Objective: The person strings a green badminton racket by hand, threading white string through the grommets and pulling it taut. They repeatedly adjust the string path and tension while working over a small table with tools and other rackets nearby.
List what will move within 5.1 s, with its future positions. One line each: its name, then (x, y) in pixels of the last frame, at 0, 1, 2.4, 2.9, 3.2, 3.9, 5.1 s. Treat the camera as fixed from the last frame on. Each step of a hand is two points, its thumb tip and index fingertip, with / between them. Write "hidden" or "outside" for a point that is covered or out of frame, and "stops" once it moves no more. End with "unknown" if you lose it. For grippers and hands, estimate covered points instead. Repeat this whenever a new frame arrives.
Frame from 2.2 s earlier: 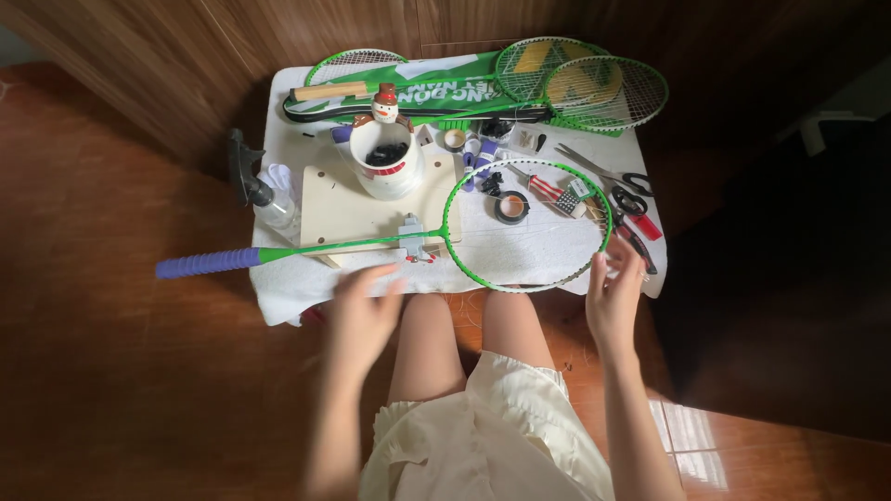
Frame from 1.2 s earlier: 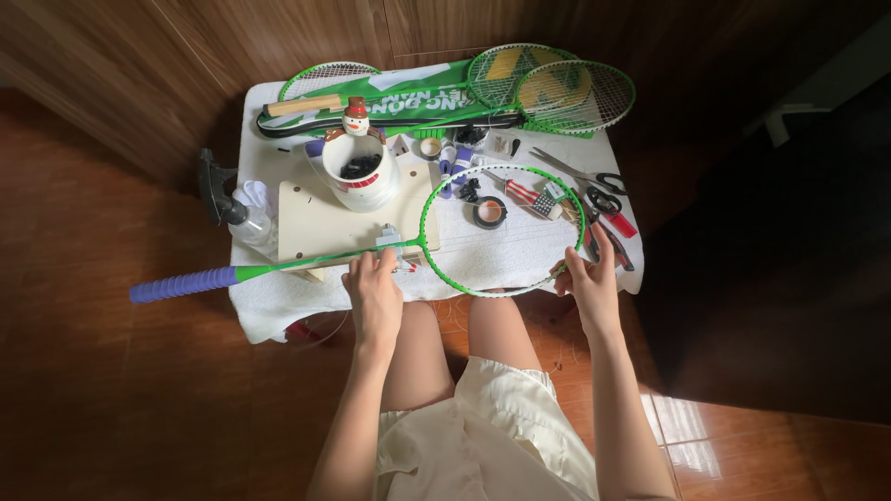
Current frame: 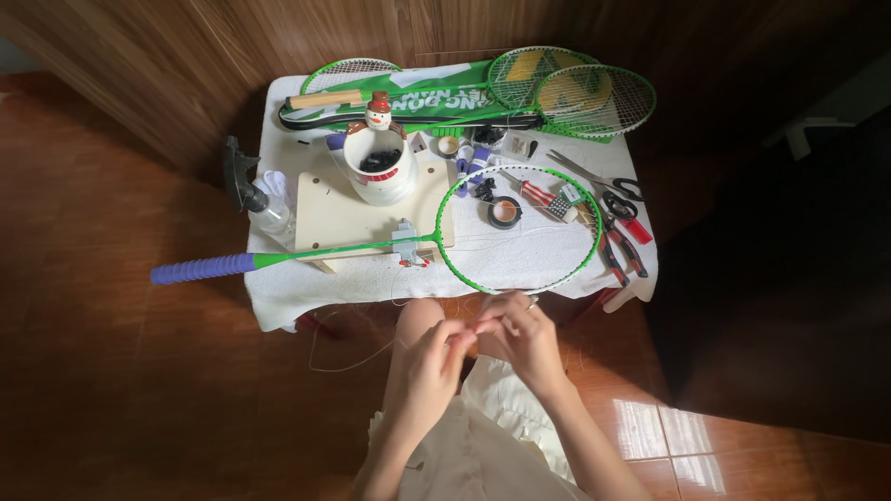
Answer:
white racket string: (365, 360) (464, 279) (440, 260) (507, 253) (565, 250) (596, 249) (588, 253)
left hand: (466, 339)/(463, 330) (427, 269)/(425, 262) (435, 262)/(435, 261) (499, 264)/(495, 246) (547, 257)/(554, 250) (565, 239)/(566, 244) (571, 252)/(579, 239)
right hand: (476, 331)/(480, 318) (505, 298)/(514, 298) (449, 258)/(448, 250) (522, 257)/(523, 239) (577, 254)/(581, 243) (645, 266)/(638, 261) (599, 244)/(593, 246)

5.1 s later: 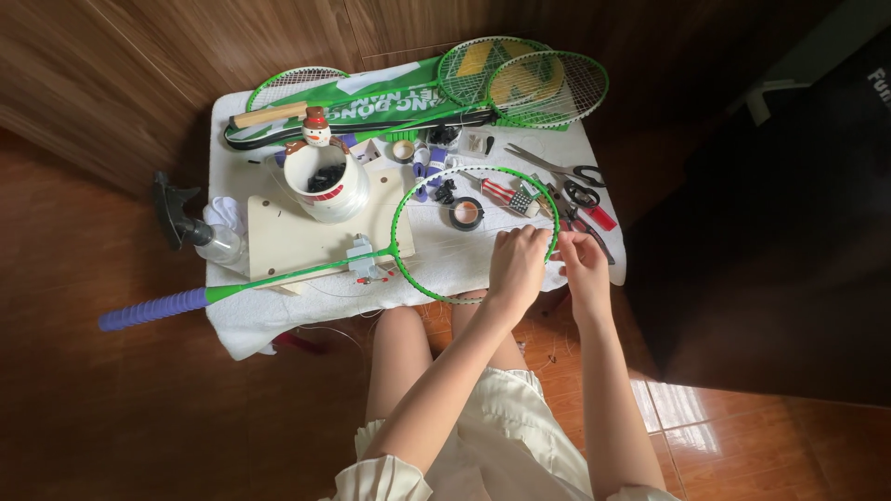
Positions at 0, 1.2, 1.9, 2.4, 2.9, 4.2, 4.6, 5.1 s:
white racket string: (554, 248) (667, 273) (576, 328) (703, 309) (559, 324) (561, 333) (590, 339) (575, 330)
left hand: (536, 249)/(543, 235) (450, 300)/(467, 307) stops
right hand: (564, 238)/(560, 240) (705, 301)/(709, 316) (565, 248)/(572, 242) (804, 367)/(810, 385) (571, 252)/(579, 243) (570, 245)/(579, 239) (603, 243)/(615, 250) (611, 259)/(618, 237)

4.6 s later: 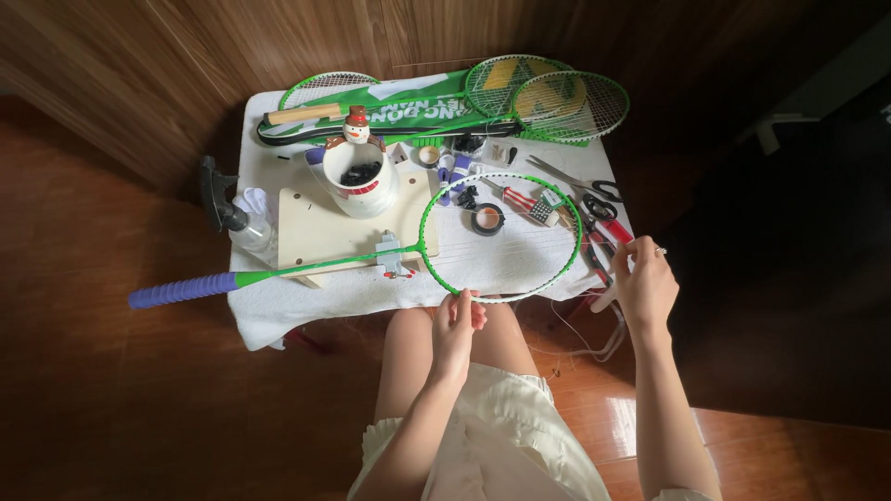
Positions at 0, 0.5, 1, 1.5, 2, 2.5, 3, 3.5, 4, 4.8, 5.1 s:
white racket string: (601, 341) (588, 331) (566, 323) (561, 322) (556, 320) (553, 314) (563, 318) (577, 331) (607, 316) (591, 320) (592, 321)
left hand: (466, 292)/(481, 297) (467, 293)/(481, 299) (466, 293)/(479, 299) (467, 293)/(480, 300) (467, 293)/(478, 301) (466, 294)/(479, 300) (465, 295)/(478, 299) (466, 294)/(479, 301) (467, 294)/(477, 304) (436, 302)/(450, 303) (435, 301)/(448, 303)
right hand: (618, 248)/(630, 255) (626, 264)/(633, 244) (587, 254)/(588, 256) (588, 250)/(589, 254) (585, 251)/(586, 254) (586, 250)/(585, 250) (583, 255)/(598, 243) (573, 244)/(574, 243) (517, 268)/(494, 260) (444, 271)/(441, 266) (446, 269)/(437, 262)

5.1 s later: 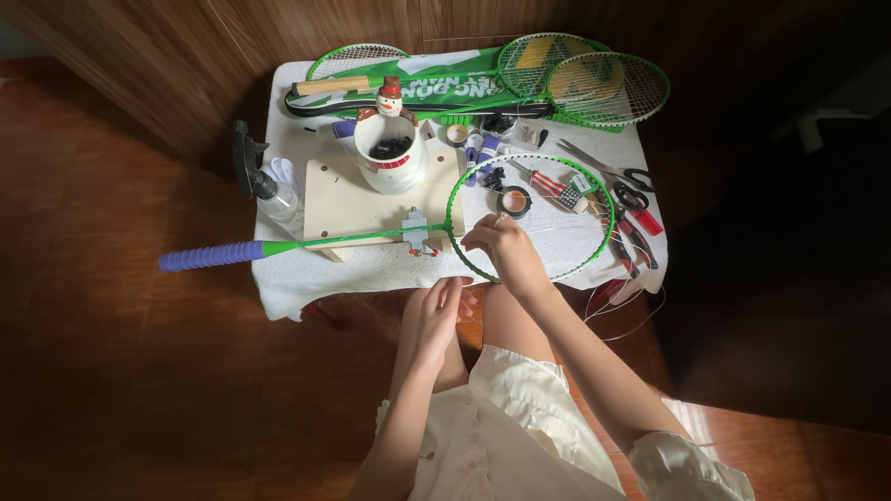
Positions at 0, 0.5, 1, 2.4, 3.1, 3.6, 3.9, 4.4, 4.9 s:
white racket string: (622, 309) (623, 309) (624, 310) (578, 300) (259, 336) (408, 307) (418, 300) (402, 300) (375, 303)
red and black pliers: (629, 238) (629, 238) (629, 238) (629, 238) (619, 239) (598, 238) stops
left hand: (459, 281)/(471, 284) (458, 280)/(473, 285) (455, 274)/(471, 277) (393, 277)/(391, 268) (204, 361)/(213, 369) (358, 273)/(345, 262) (400, 271)/(390, 261) (375, 284)/(367, 276) (447, 265)/(434, 271)
right hand: (473, 248)/(465, 242) (472, 251)/(463, 244) (475, 250)/(463, 241) (608, 289)/(603, 286) (579, 260)/(567, 269) (619, 262)/(623, 256) (572, 283)/(594, 257) (577, 291)/(589, 285) (593, 255)/(575, 264)

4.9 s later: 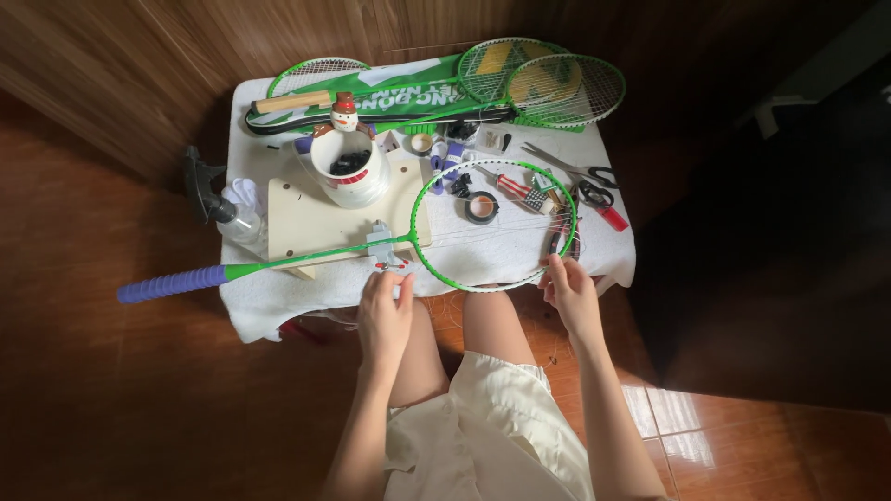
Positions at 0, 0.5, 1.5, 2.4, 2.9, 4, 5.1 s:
white racket string: (341, 320) (399, 274) (226, 449) (270, 408) (287, 382) (420, 278) (474, 253)
left hand: (412, 276)/(400, 283) (374, 282)/(366, 288) (186, 390)/(149, 372) (429, 318)/(432, 316) (417, 276)/(421, 277) (418, 270)/(420, 275) (455, 259)/(445, 251)
right hand: (556, 257)/(541, 266) (558, 254)/(543, 267) (574, 258)/(581, 250) (444, 319)/(445, 312) (486, 291)/(482, 281) (484, 272)/(479, 265) (493, 255)/(497, 251)

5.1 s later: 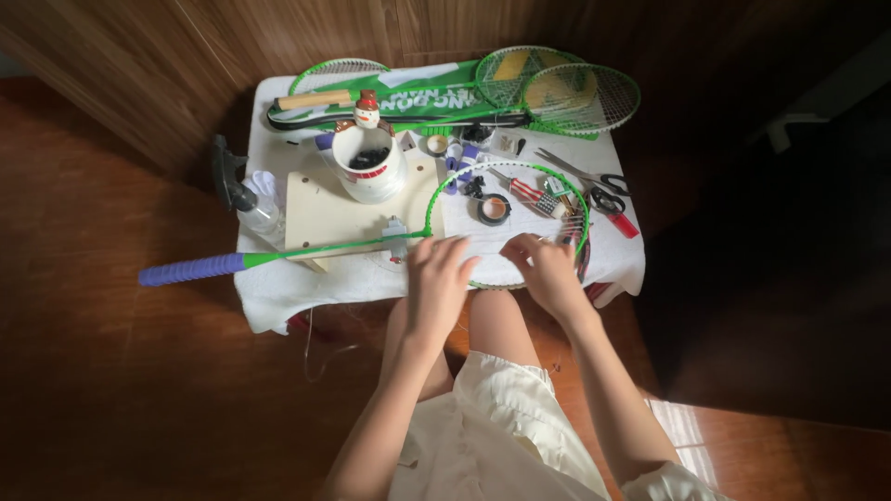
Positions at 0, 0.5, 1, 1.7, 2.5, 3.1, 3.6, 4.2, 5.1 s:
white racket string: (487, 250) (332, 358) (328, 375) (333, 374) (332, 373) (336, 371) (696, 323) (692, 283) (596, 337)
left hand: (469, 255)/(459, 247) (547, 246)/(561, 235) (548, 242)/(562, 232) (547, 242)/(562, 236) (552, 241)/(564, 238) (560, 270)/(573, 239) (464, 375)/(465, 363) (490, 290)/(500, 298) (488, 286)/(500, 291)
right hand: (506, 254)/(509, 250) (655, 259)/(653, 251) (661, 277)/(665, 262) (665, 275)/(670, 261) (648, 270)/(647, 257) (624, 252)/(617, 252) (839, 313)/(823, 315) (735, 309)/(738, 314) (588, 255)/(598, 259)

